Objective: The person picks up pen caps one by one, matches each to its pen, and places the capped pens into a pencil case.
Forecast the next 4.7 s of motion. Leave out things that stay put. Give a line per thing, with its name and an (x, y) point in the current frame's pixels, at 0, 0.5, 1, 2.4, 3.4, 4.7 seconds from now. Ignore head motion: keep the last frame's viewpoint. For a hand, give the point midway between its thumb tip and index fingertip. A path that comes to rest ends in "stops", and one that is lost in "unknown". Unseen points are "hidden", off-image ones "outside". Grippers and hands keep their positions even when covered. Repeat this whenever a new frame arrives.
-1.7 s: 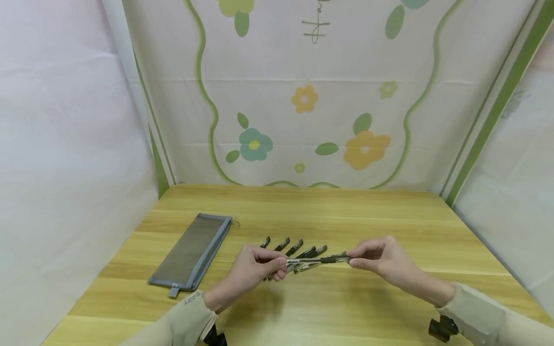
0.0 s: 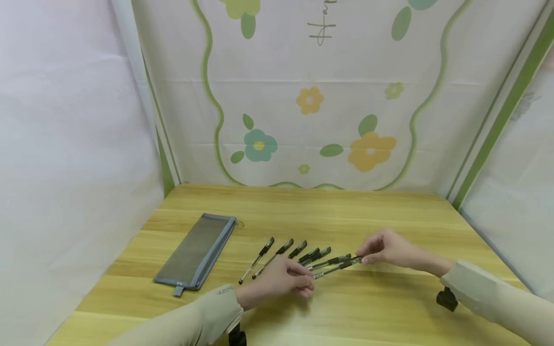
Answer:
left hand: (313, 283) (319, 286) (319, 285) (291, 257) (221, 237) (205, 239)
right hand: (362, 262) (360, 263) (361, 262) (363, 239) (355, 248) (337, 256)

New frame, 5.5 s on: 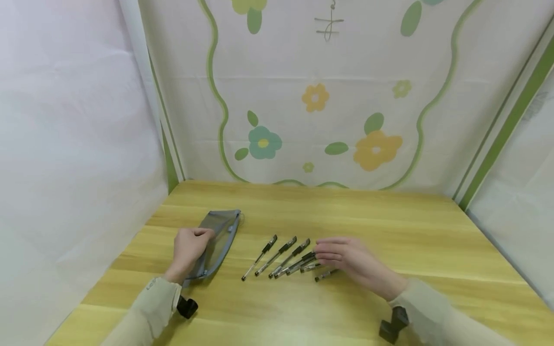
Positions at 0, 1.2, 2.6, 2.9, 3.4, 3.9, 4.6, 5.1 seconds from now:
gray mesh pencil case: (213, 245) (215, 248) (211, 248) (212, 248) (212, 248) (214, 248) (231, 253) (241, 250)
black capped gel pen: (259, 258) (253, 258) (263, 251) (262, 252) (263, 250) (268, 241) (256, 242) (256, 240)
left hand: (212, 235) (211, 238) (207, 238) (207, 238) (208, 238) (209, 239) (227, 241) (239, 240)
right hand: (320, 248) (258, 241) (255, 246) (256, 246) (259, 243) (267, 234) (258, 236) (257, 231)

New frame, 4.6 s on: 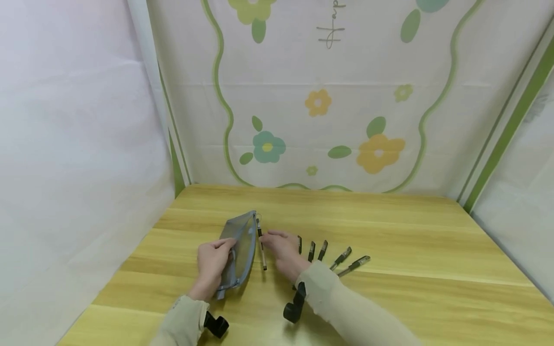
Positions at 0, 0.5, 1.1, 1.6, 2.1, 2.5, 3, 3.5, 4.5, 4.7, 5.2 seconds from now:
gray mesh pencil case: (237, 253) (247, 250) (250, 252) (244, 248) stops
left hand: (233, 242) (244, 241) (247, 239) (237, 236) stops
right hand: (264, 237) (262, 233) (256, 234) (283, 229) (294, 243) (288, 243) (285, 250) (282, 255) (280, 262) (278, 262) (276, 259)

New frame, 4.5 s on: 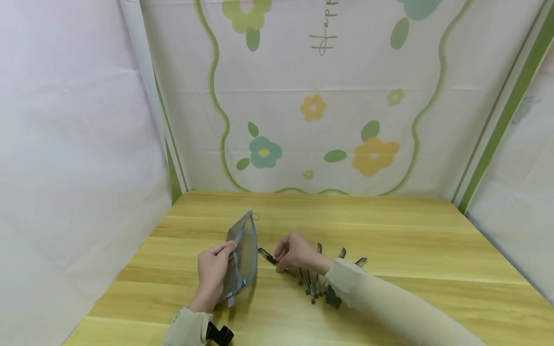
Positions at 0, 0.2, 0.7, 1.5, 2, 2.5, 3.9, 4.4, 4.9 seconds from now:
black capped gel pen: (280, 265) (280, 265) (278, 263) (276, 247) (275, 238) (271, 245) hidden hidden hidden
right hand: (277, 266) (275, 267) (273, 264) (273, 245) (275, 234) (271, 241) (272, 246) (297, 245) (294, 258)

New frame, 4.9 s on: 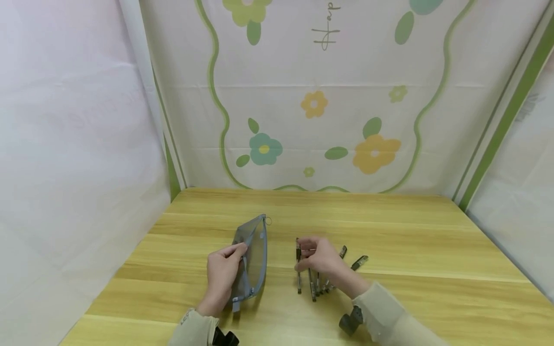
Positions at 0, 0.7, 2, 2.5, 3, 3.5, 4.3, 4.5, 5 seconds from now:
black capped gel pen: (299, 266) (299, 265) (296, 268) (294, 267) (293, 258) (292, 256) (271, 252) (267, 253) hidden
right hand: (295, 257) (291, 257) (288, 268) (287, 265) (288, 254) (289, 250) (270, 246) (267, 246) (264, 247)

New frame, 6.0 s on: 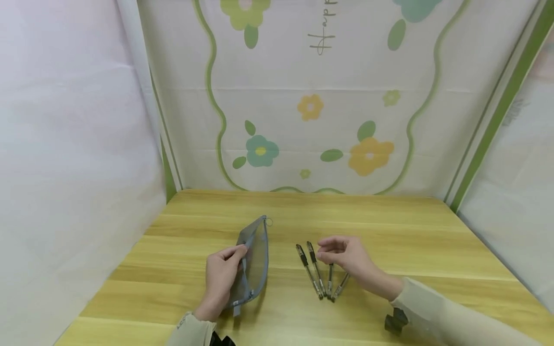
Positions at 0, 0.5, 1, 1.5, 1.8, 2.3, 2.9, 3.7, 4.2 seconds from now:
black capped gel pen: (309, 271) (309, 271) (309, 271) (309, 270) (308, 271) (303, 279) (302, 270) (300, 264) (293, 261)
right hand: (319, 253) (310, 261) (304, 254) (301, 255) (298, 260) (296, 270) (296, 269) (295, 261) (290, 256)

